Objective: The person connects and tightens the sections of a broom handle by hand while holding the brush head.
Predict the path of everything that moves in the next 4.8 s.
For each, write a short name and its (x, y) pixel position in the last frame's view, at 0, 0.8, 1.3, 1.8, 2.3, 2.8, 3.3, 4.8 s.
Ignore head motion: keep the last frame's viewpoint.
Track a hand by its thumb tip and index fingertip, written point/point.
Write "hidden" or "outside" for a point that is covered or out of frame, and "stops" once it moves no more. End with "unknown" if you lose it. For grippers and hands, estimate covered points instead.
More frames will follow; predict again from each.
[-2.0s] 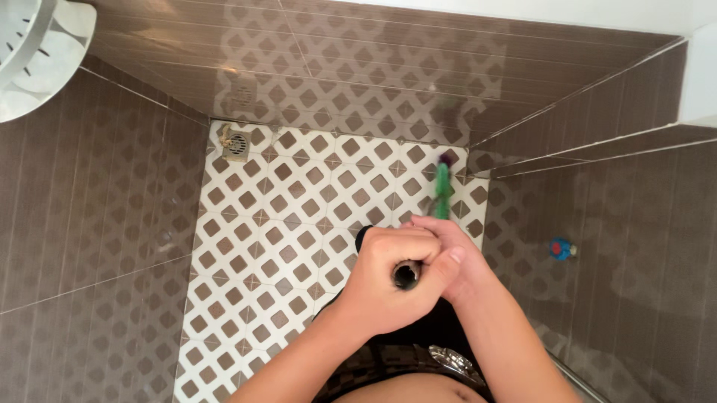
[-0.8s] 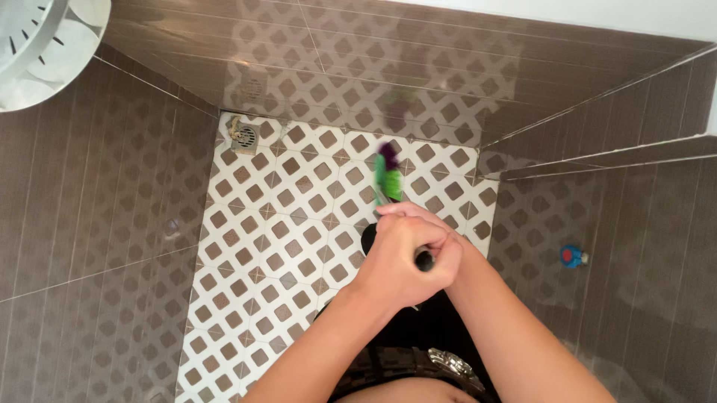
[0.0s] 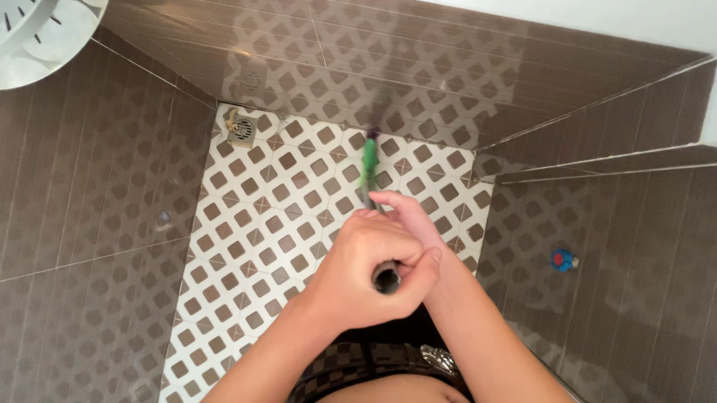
green and purple broom with metal handle: (369, 170) (466, 215) (380, 194) (340, 169) (441, 184) (487, 233) (400, 201) (479, 226)
left hand: (428, 258)/(384, 277) (456, 250)/(433, 262) (461, 265)/(442, 278) (506, 287)/(480, 286) (523, 246)/(459, 266) (464, 254)/(453, 264) (466, 279)/(445, 294) (455, 245)/(427, 258)
right hand: (371, 196)/(368, 216) (441, 219)/(425, 222) (410, 232)/(400, 234) (423, 222)/(409, 225) (437, 210)/(419, 212) (434, 227)/(418, 228) (415, 250)/(402, 225) (433, 227)/(420, 224)

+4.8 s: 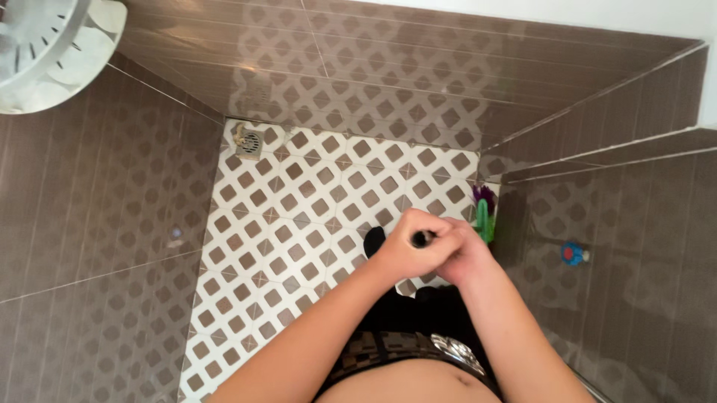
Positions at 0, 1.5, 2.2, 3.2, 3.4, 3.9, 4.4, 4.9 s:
green and purple broom with metal handle: (483, 219) (355, 180) (369, 175) (466, 159) (458, 155) (332, 149) (314, 156) (340, 156)
left hand: (459, 237)/(432, 251) (454, 225)/(451, 198) (467, 239)/(466, 223) (505, 208)/(499, 202) (475, 211)/(467, 205) (417, 193)/(417, 193) (424, 202)/(424, 198) (470, 228)/(468, 223)
right hand: (438, 224)/(425, 222) (463, 186)/(447, 182) (516, 245)/(514, 265) (492, 185)/(494, 208) (444, 190)/(470, 213) (447, 171)/(462, 200) (481, 184)/(482, 213) (537, 215)/(533, 248)

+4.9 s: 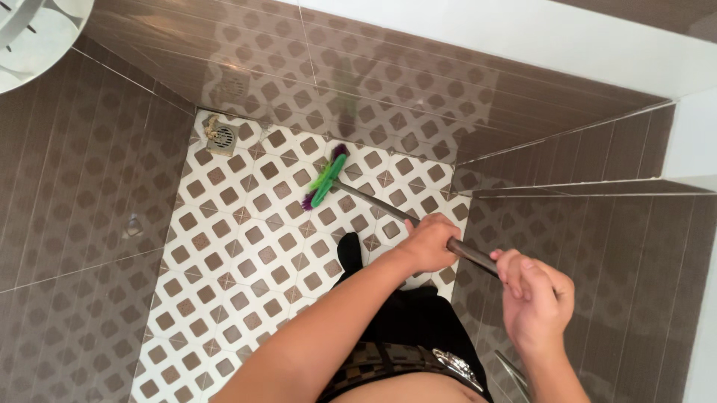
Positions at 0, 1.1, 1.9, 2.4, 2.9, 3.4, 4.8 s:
green and purple broom with metal handle: (330, 180) (247, 145) (320, 178) (347, 172) (252, 148) (244, 150) (200, 161)
left hand: (454, 258)/(452, 252) (340, 204)/(342, 190) (449, 219)/(455, 199) (468, 206)/(467, 188) (370, 196)/(361, 171) (379, 183)/(363, 153) (338, 200)/(327, 181)
right hand: (526, 264)/(521, 296) (361, 207)/(369, 227) (515, 203)/(517, 229) (514, 204)/(487, 191) (403, 194)/(388, 187) (416, 178)/(396, 171) (359, 210)/(347, 206)

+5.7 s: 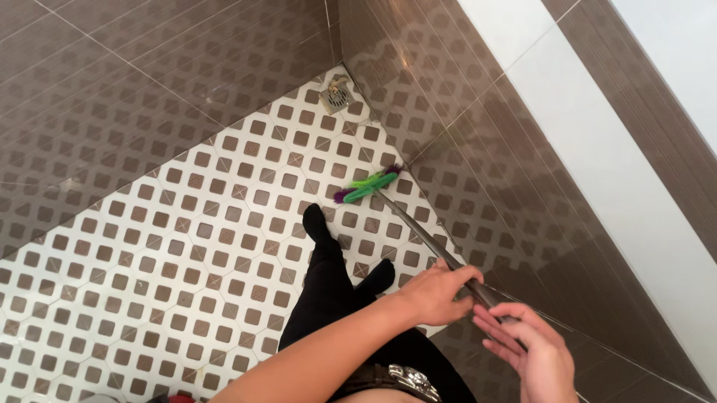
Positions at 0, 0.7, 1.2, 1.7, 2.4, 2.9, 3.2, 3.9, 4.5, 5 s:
green and purple broom with metal handle: (372, 187) (365, 178) (322, 121) (337, 153) (376, 194) (348, 151) (324, 120) (132, 124) (78, 135) (113, 152)
left hand: (469, 305)/(478, 279) (445, 278)/(450, 260) (376, 224)/(382, 191) (433, 272)/(449, 240) (466, 316)/(484, 283) (433, 278)/(439, 243) (395, 231)/(401, 200) (280, 164)/(273, 145) (216, 144)/(204, 134) (243, 132)/(227, 125)
right hand: (510, 324)/(493, 312) (479, 299)/(466, 292) (391, 232)/(385, 229) (489, 298)/(477, 287) (533, 346)/(512, 327) (468, 292)/(454, 276) (422, 249)/(411, 238) (288, 147)/(279, 156) (174, 104)/(180, 115) (189, 75)/(205, 90)

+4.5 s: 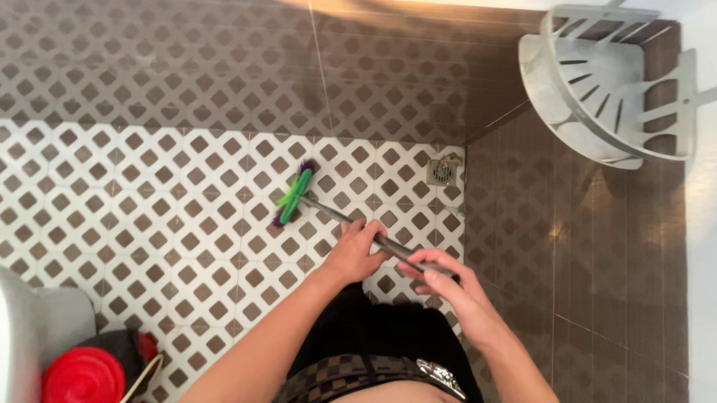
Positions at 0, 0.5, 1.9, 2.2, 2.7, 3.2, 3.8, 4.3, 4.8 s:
green and purple broom with metal handle: (297, 196) (312, 223) (480, 280) (454, 318) (385, 358) (425, 330) (464, 289) (487, 311) (404, 348)
left hand: (389, 255)/(382, 236) (411, 248)/(398, 228) (497, 296)/(484, 285) (487, 297)/(476, 291) (447, 300)/(438, 292) (479, 273)/(468, 270) (474, 275)/(471, 278) (494, 326)/(487, 320) (446, 310)/(433, 308)
right hand: (426, 271)/(412, 266) (447, 244)/(448, 261) (529, 377)/(547, 365) (539, 358)/(570, 356) (519, 306)/(542, 318) (529, 286)/(563, 306) (513, 378)/(531, 380) outside (506, 373)/(539, 366)

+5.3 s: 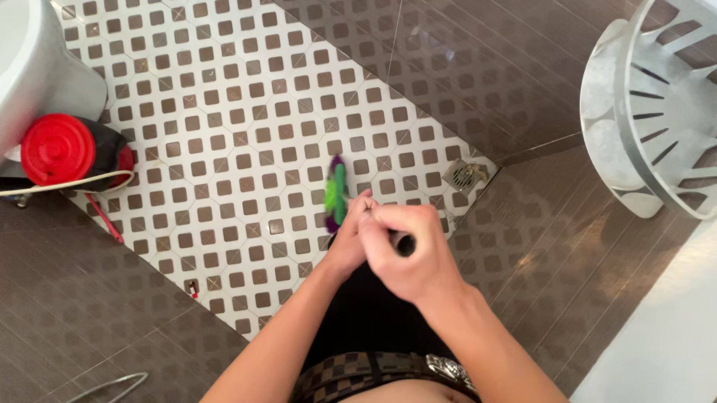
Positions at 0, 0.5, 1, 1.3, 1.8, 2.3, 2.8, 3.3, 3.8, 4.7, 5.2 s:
green and purple broom with metal handle: (338, 195) (429, 191) (343, 179) (287, 172) (346, 185) (407, 191) (355, 177) (294, 176) (373, 182) (394, 135) outside
left hand: (386, 223)/(378, 216) (406, 218)/(406, 223) (366, 231)/(364, 228) (339, 224)/(335, 214) (385, 222)/(377, 215) (406, 229)/(410, 222) (374, 226)/(371, 220) (349, 223)/(346, 214) (383, 225)/(379, 228) (382, 200)/(378, 196) (345, 85)/(345, 76)
right hand: (367, 220)/(381, 241) (344, 253)/(372, 272) (310, 276)/(350, 295) (323, 260)/(355, 278) (357, 240)/(379, 254) (346, 257)/(374, 267) (331, 267)/(369, 281) (341, 251)/(369, 264) (337, 273)/(368, 278) (318, 198)/(352, 212) outside/(303, 15)

